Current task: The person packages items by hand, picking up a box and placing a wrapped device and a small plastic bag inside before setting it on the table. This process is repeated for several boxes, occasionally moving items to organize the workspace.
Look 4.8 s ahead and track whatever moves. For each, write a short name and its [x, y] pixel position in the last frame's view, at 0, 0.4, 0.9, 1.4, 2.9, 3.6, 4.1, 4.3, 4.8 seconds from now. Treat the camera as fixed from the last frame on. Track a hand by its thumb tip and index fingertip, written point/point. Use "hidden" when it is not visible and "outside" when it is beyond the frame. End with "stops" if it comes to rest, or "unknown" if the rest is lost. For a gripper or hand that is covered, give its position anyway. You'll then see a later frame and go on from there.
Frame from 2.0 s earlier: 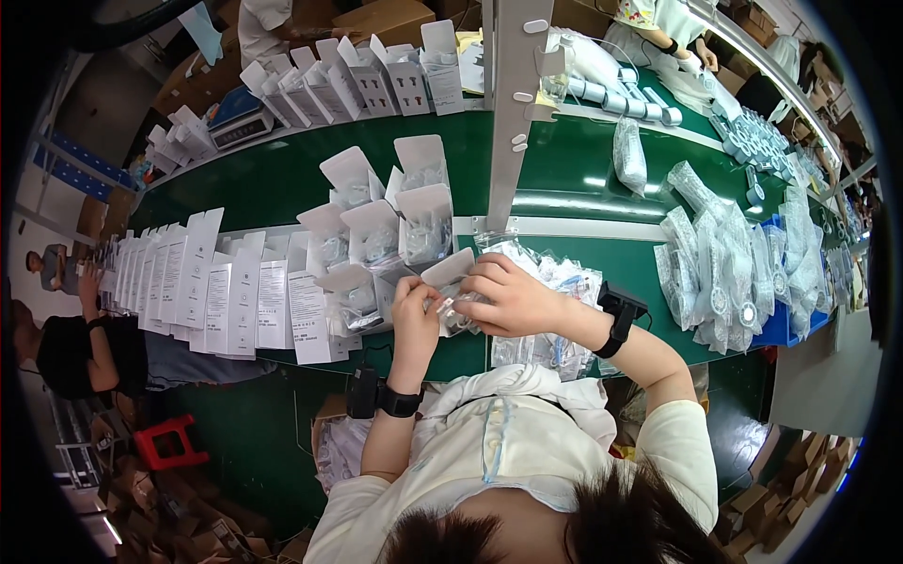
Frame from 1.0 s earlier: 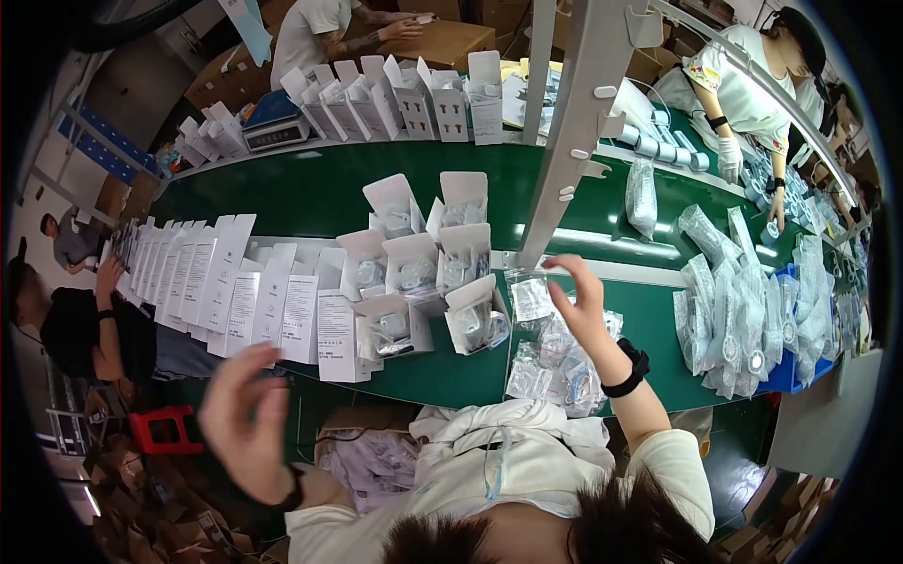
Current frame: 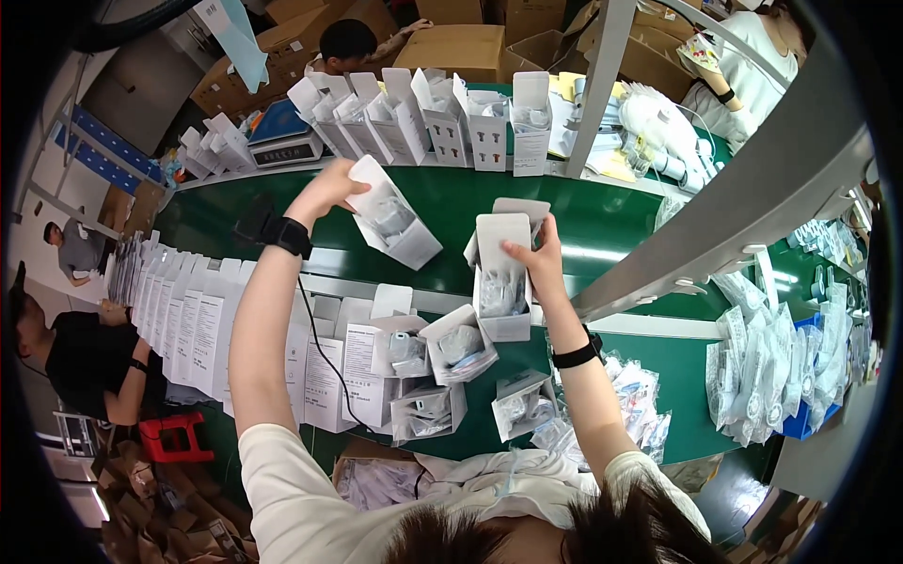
white carton: [392, 216] [359, 200] [300, 227] stops
white carton: [519, 216] [506, 179] [415, 226] stops
white carton: [502, 282] [483, 234] [411, 256] stops
white carton: [523, 406] [523, 406] [523, 406] [522, 395] [508, 248] stops
white carton: hidden hidden hidden hidden hidden [279, 367] [614, 373] [602, 405] [596, 363]
bubble-wrapped device: [669, 214] [669, 214] [669, 214] [669, 214] [669, 214] [665, 300] [646, 400] [636, 413] [656, 379]
left hand: [373, 191]/[375, 186] [344, 184]/[328, 163] [358, 258]/[352, 227] [373, 395]/[346, 370] [398, 412]/[359, 397] [294, 462]/[221, 425] [573, 428]/[547, 380] [585, 437]/[577, 384] [599, 416]/[581, 381]
right hand: [504, 243]/[526, 211] [509, 202]/[534, 187] [523, 248]/[538, 223] [524, 419]/[542, 353] [524, 334]/[534, 307] [606, 225]/[614, 218] [659, 390]/[669, 347] [643, 406]/[651, 364] [652, 384]/[698, 359]

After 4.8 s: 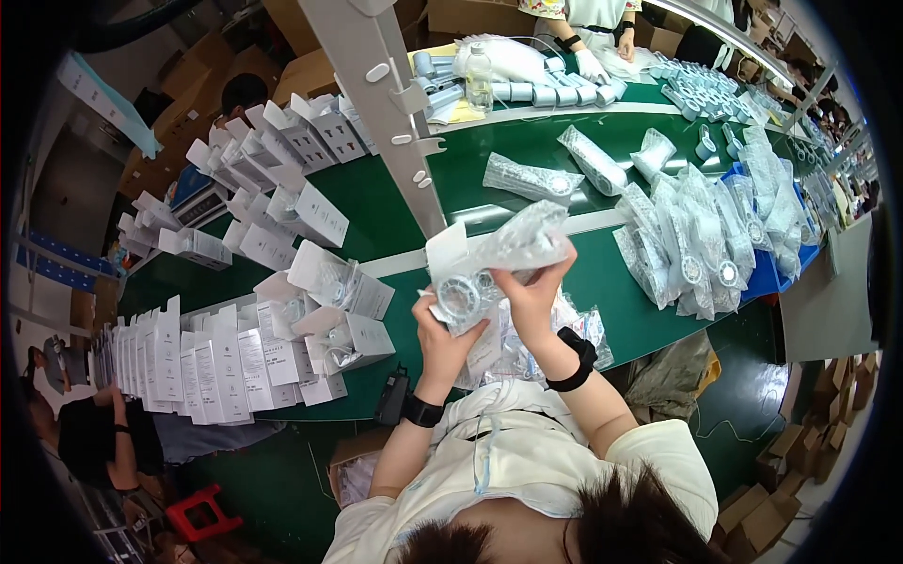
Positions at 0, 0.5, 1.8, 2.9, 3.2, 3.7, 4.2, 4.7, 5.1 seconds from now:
white carton: [457, 275] [424, 297] [413, 323] [415, 307] [438, 302] [395, 258] [399, 265] stops
white carton: hidden hidden hidden hidden hidden hidden [249, 377] [508, 302] [500, 275]
bubble-wrapped device: [502, 261] [433, 295] [417, 320] hidden hidden hidden hidden hidden hidden
bubble-wrapped device: [652, 154] [652, 154] [652, 154] [652, 154] [652, 154] [652, 154] [652, 154] [652, 154] [572, 163]
small plastic accessory bag: [461, 283] [461, 283] [449, 291] [413, 318] [427, 311] hidden hidden hidden hidden
left hand: [490, 327]/[446, 295] [447, 333]/[409, 324] [432, 347]/[409, 327] [398, 323]/[397, 319] [415, 318]/[406, 306] [278, 309]/[271, 298] [231, 415]/[207, 413] [515, 355]/[483, 283] [509, 320]/[497, 276]
right hand: [499, 267]/[546, 228] [529, 192]/[522, 166] [455, 299]/[451, 273] [447, 363]/[425, 341] [444, 339]/[456, 266] [398, 293]/[433, 229] [452, 352]/[452, 243] [550, 241]/[551, 213] [567, 163]/[597, 157]

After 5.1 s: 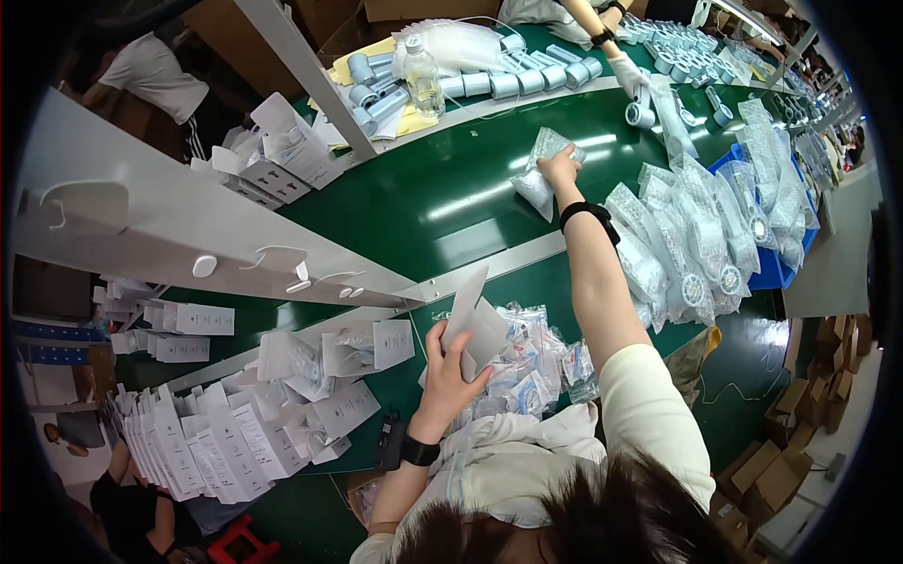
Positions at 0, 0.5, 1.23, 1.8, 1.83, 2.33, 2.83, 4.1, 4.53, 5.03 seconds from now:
white carton: [473, 327] [463, 360] [409, 398] [411, 397] [410, 397] [400, 393] [407, 426] [342, 407] stops
white carton: hidden hidden hidden hidden hidden hidden hidden [504, 381] [466, 315] [454, 300]
bubble-wrapped device: [638, 233] [638, 233] [638, 233] [638, 233] [638, 233] [638, 233] [638, 233] [638, 233] [624, 229] [493, 339]
bubble-wrapped device: [545, 172] [527, 307] [415, 419] [410, 418] [410, 418] hidden hidden hidden hidden hidden
small plastic accessory bag: hidden hidden [506, 330] [481, 357] [483, 356] [413, 408] [416, 398] hidden hidden hidden
left hand: [489, 372]/[469, 334] [497, 363]/[457, 349] [437, 407]/[406, 392] [409, 387]/[397, 389] [409, 387]/[397, 389] [405, 387]/[396, 387] [390, 415]/[384, 414] [498, 432]/[454, 361] [490, 357]/[448, 330] [496, 342]/[439, 327]
right hand: [539, 158]/[573, 147] [538, 301]/[578, 271] [524, 326]/[525, 314] [499, 346]/[498, 331] [501, 344]/[499, 329] [446, 422]/[427, 417] [442, 419]/[421, 365] [541, 328]/[530, 298] [606, 226]/[612, 195] [495, 296]/[504, 260]

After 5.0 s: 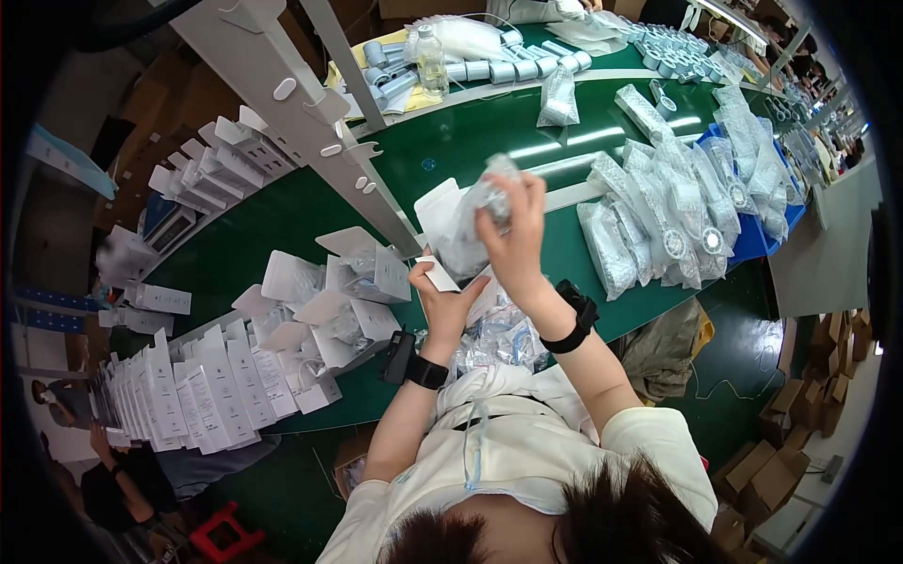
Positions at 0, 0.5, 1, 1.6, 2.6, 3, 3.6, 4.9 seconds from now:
white carton: [449, 237] [447, 279] [445, 269] [427, 288] [377, 312] stops
white carton: hidden hidden hidden hidden [191, 386] [499, 300] [487, 302] [465, 256]
bubble-wrapped device: [480, 219] [459, 294] hidden hidden hidden hidden hidden hidden
bubble-wrapped device: [557, 97] [557, 97] [557, 97] [557, 97] [557, 97] [557, 97] [499, 104] [475, 270]
small plastic accessory bag: hidden [488, 252] [463, 297] [436, 304] hidden hidden hidden hidden
left hand: [487, 281]/[434, 263] [463, 309]/[440, 288] [438, 286]/[431, 280] [419, 303]/[412, 300] [223, 405]/[172, 412] [508, 365]/[460, 294] [492, 350]/[478, 299] [486, 298]/[441, 277]
right hand: [484, 211]/[491, 175] [495, 258]/[493, 230] [478, 295]/[477, 281] [474, 326]/[469, 290] [427, 362]/[441, 263] [545, 293]/[515, 240] [467, 144]/[470, 132] [515, 251]/[522, 226]

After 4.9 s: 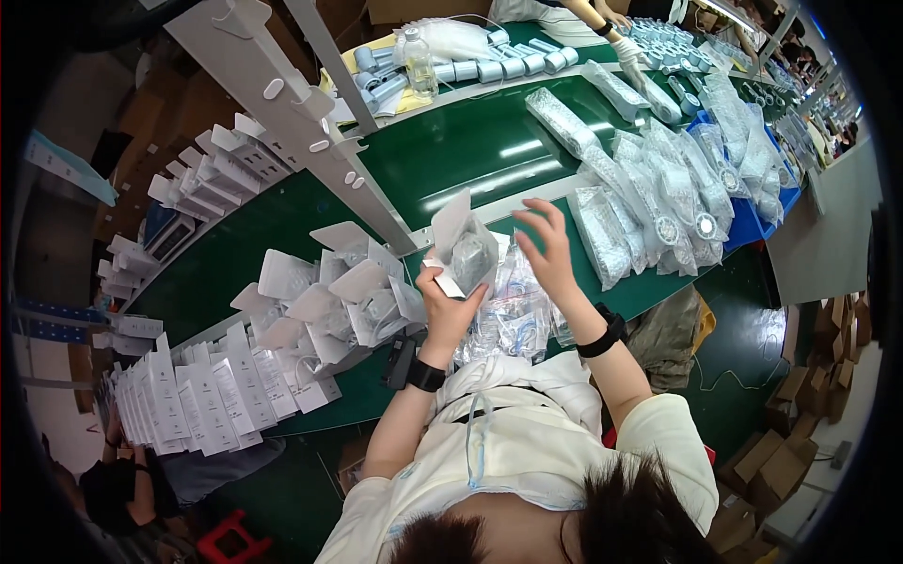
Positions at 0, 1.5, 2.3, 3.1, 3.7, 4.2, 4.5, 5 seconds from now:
white carton: [289, 347] [289, 347] [289, 347] [307, 342] [293, 335] [258, 351] stops
white carton: [325, 324] [325, 324] [325, 324] [334, 327] [323, 321] [287, 333] stops
white carton: [375, 302] [375, 302] [375, 302] [379, 307] [367, 306] [326, 319] stops
white carton: [461, 248] [465, 277] [472, 283] [414, 257] [394, 270] [364, 282] stops
white carton: hidden hidden hidden hidden hidden [158, 396] [152, 356] [404, 335]
left hand: [484, 290]/[439, 269] [452, 288]/[449, 286] [457, 308]/[451, 294] [342, 360]/[336, 362] [326, 356]/[308, 357] [176, 414]/[148, 407] [196, 415]/[162, 407] [443, 386]/[383, 345]
right hand: [511, 242]/[518, 217] [486, 320]/[476, 311] [483, 320]/[480, 254] [425, 303]/[429, 235] [417, 305]/[424, 248] [427, 308]/[450, 236] [388, 382]/[389, 297] [445, 238]/[433, 215]

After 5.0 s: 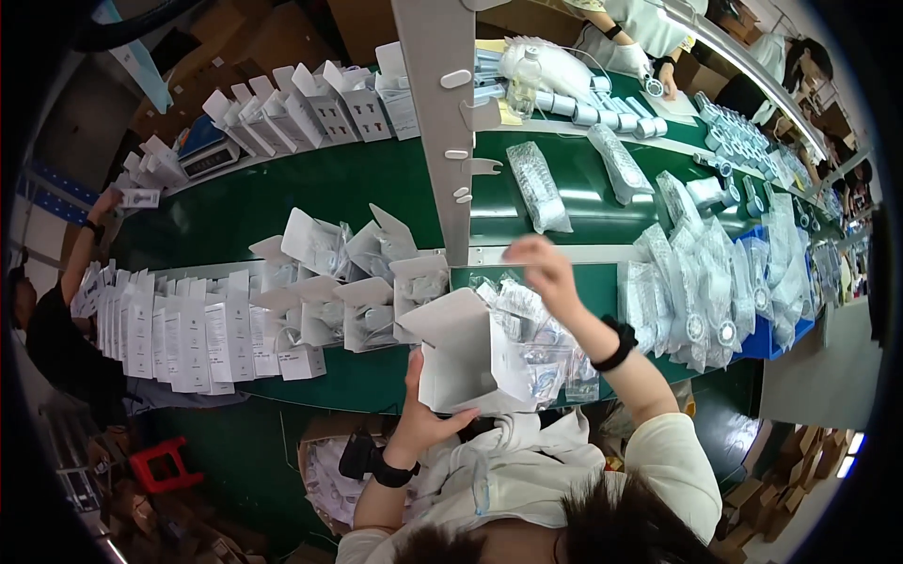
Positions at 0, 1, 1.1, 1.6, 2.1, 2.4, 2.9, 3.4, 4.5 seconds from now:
white carton: [463, 355] [491, 320] [473, 323] [475, 326] [460, 309] [467, 340] [332, 362] stops
white carton: hidden hidden hidden hidden hidden hidden hidden [203, 310] [503, 311]
bubble-wrapped device: [538, 188] [501, 332] [482, 336] [478, 328] hidden hidden hidden hidden hidden
bubble-wrapped device: [619, 164] [619, 164] [619, 164] [619, 164] [619, 164] [619, 164] [619, 164] [619, 164] [574, 206]
small plastic accessory bag: hidden hidden [564, 318] [560, 315] [474, 357] [473, 345] hidden hidden hidden
left hand: [471, 409]/[429, 353] [500, 357]/[469, 341] [490, 358]/[456, 341] [472, 350]/[461, 335] [454, 333]/[450, 329] [451, 355]/[449, 349] [321, 363]/[315, 355] [216, 371]/[188, 355] [518, 357]/[491, 321]
right hand: [519, 269]/[512, 241] [533, 324]/[547, 290] [559, 314]/[574, 282] [573, 312]/[580, 299] [492, 355]/[488, 350] [505, 382]/[496, 364] [426, 391]/[411, 384] [405, 385]/[396, 351] [582, 192]/[578, 171]

